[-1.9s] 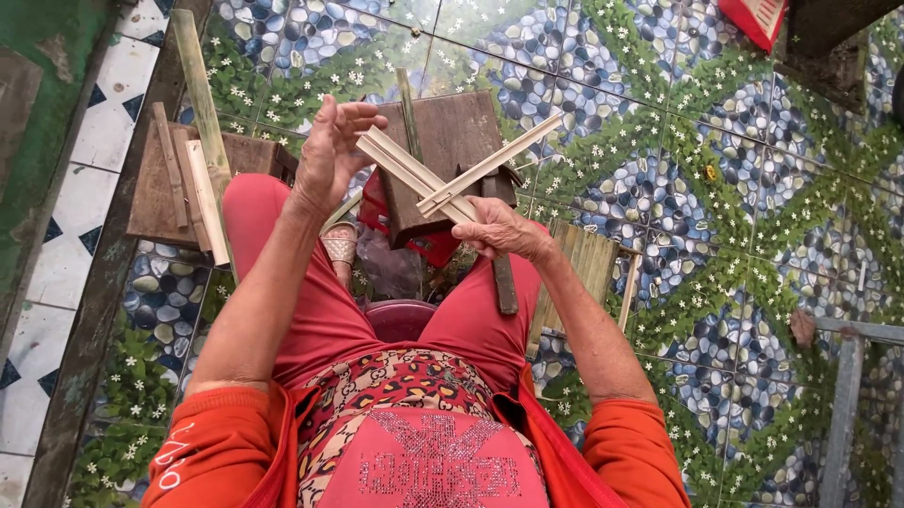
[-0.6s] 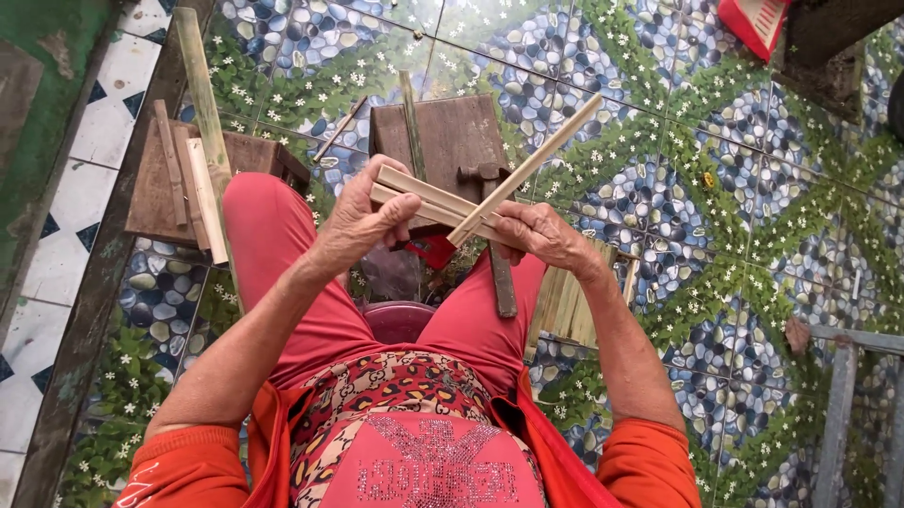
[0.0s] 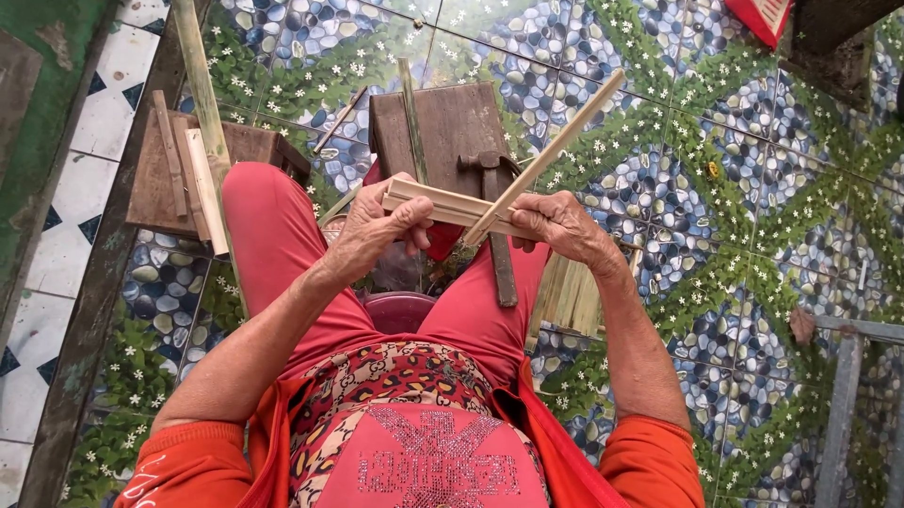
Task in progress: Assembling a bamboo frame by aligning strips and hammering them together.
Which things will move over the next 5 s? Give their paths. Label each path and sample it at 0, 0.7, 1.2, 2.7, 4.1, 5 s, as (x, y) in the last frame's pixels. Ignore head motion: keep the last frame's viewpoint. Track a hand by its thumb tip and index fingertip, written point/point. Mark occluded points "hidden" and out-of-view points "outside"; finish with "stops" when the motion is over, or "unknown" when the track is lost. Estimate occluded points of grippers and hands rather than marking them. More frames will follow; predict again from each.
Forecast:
crossed bamboo strip frame: (477, 212) (465, 184) (464, 153) (443, 152) (451, 195) (445, 199)
left hand: (430, 201)/(427, 209) (396, 193)/(400, 197) (386, 204)/(385, 200) (434, 104)/(446, 84) (430, 245)/(436, 262) (446, 232)/(458, 241)
right hand: (512, 214)/(508, 230) (506, 172)/(498, 159) (473, 143)/(473, 138) (444, 132)/(452, 148) (481, 121)/(460, 156) (473, 99)/(451, 143)

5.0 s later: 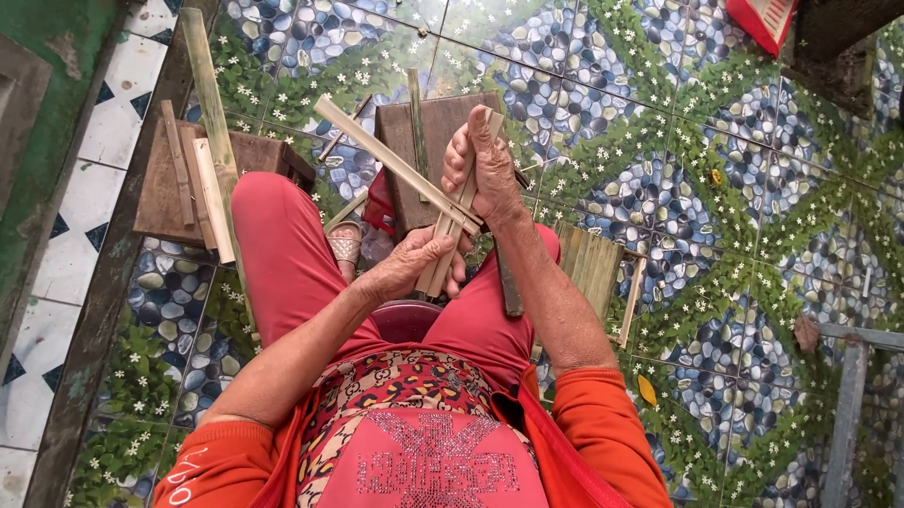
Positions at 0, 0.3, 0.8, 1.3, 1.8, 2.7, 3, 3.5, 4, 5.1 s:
crossed bamboo strip frame: (452, 206) (446, 208) (444, 218) (448, 229) (450, 232) (458, 214) (456, 213) (431, 202) (413, 196) (389, 191)
claw hammer: (506, 268) (506, 268) (506, 268) (506, 268) (506, 268) (506, 268) (506, 268) (506, 268) (500, 222) (441, 194)
left hand: (453, 239)/(465, 248) (454, 249)/(471, 255) (450, 266)/(465, 270) (450, 278)/(465, 285) (453, 275)/(463, 287) (454, 249)/(467, 260) (458, 244)/(465, 261) (435, 229)/(440, 245) (421, 223)/(425, 236) (398, 216)/(402, 227)
right hand: (481, 107)/(459, 150) (475, 106)/(444, 155) (441, 134)/(435, 128) (476, 135)/(466, 134) (468, 141)/(477, 123) (477, 126)/(478, 113) (475, 129)/(477, 115) (473, 160)/(484, 146) (482, 222)/(484, 231) (440, 223)/(450, 218)

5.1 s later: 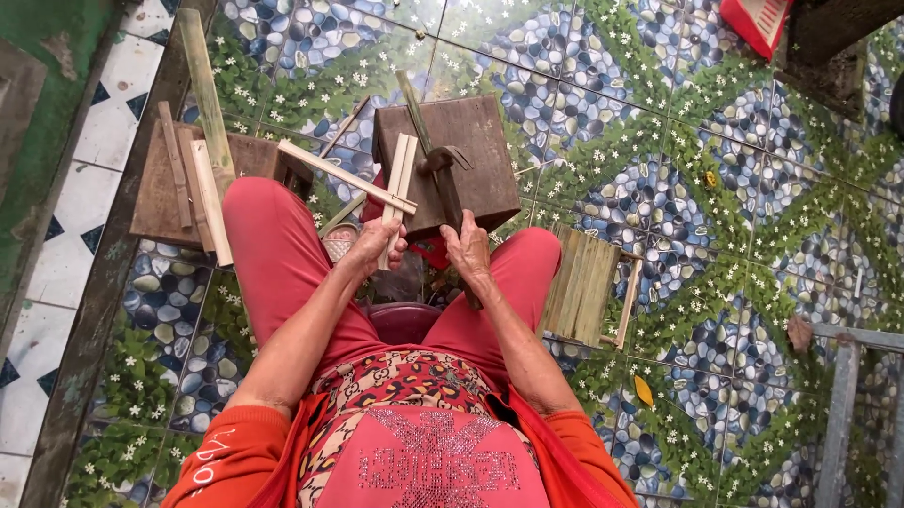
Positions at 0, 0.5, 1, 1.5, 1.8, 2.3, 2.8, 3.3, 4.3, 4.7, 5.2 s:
crossed bamboo strip frame: (391, 195) (389, 189) (393, 195) (394, 196) (397, 198) (398, 199) (397, 199) (397, 197) (379, 182) (399, 176) (410, 177)
claw hammer: (449, 200) (426, 212) (419, 214) (424, 217) (426, 202) (426, 200) (430, 203) (431, 213) (496, 190) (471, 188) (471, 188)
left hand: (400, 220)/(404, 230) (398, 214)/(401, 226) (401, 220)/(403, 232) (403, 221)/(404, 234) (403, 224)/(405, 235) (403, 225)/(405, 235) (404, 226)/(406, 235) (406, 226)/(408, 236) (382, 216)/(382, 220) (388, 220)/(366, 195) (413, 227)/(393, 210)
right hand: (443, 227)/(453, 221) (431, 244)/(440, 231) (427, 244)/(435, 228) (434, 254)/(442, 243) (433, 239)/(442, 230) (437, 240)/(448, 225) (440, 241)/(452, 233) (441, 251)/(456, 245) (500, 223)/(515, 201) (475, 203)/(482, 182) (470, 180)/(458, 171)

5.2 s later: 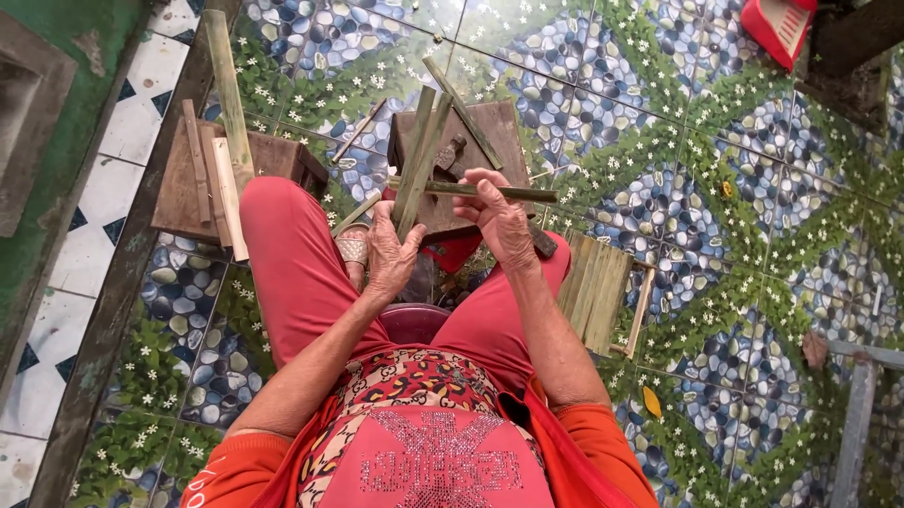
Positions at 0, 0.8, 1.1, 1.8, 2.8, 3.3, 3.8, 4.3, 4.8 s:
crossed bamboo strip frame: (422, 178) (427, 190) (428, 182) (444, 163) (448, 184) stops
claw hammer: (483, 192) (483, 192) (483, 192) (483, 192) (483, 192) (487, 193) (499, 185) (594, 168) (509, 194)
left hand: (423, 228)/(404, 210) (427, 227)/(429, 226) (430, 220)/(432, 221) (438, 210)/(443, 201) stops
right hand: (482, 183)/(469, 174) (485, 200)/(480, 195) (489, 192)/(486, 187) (520, 173)/(501, 162) (513, 214)/(505, 205) (496, 235)/(511, 203) (523, 231)/(541, 217) (597, 239)/(620, 214) (546, 258)/(561, 216)

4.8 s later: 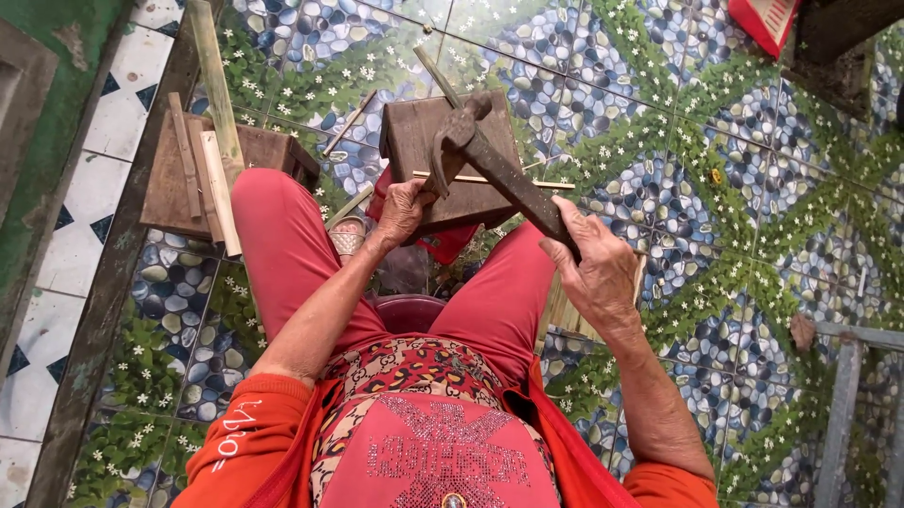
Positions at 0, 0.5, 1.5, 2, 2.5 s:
crossed bamboo strip frame: (441, 172) (442, 174) (386, 158) (404, 173) (425, 196)
claw hammer: (506, 176) (505, 183) (521, 201) (473, 222) (489, 241)
left hand: (434, 193)/(437, 194) (435, 195)/(437, 195) (401, 208)/(405, 203) (413, 222)/(420, 220) (434, 248)/(441, 247)
right hand: (543, 241)/(557, 198) (546, 243)/(558, 202) (532, 253)/(548, 228) (499, 242)/(518, 219) (452, 201)/(463, 182)

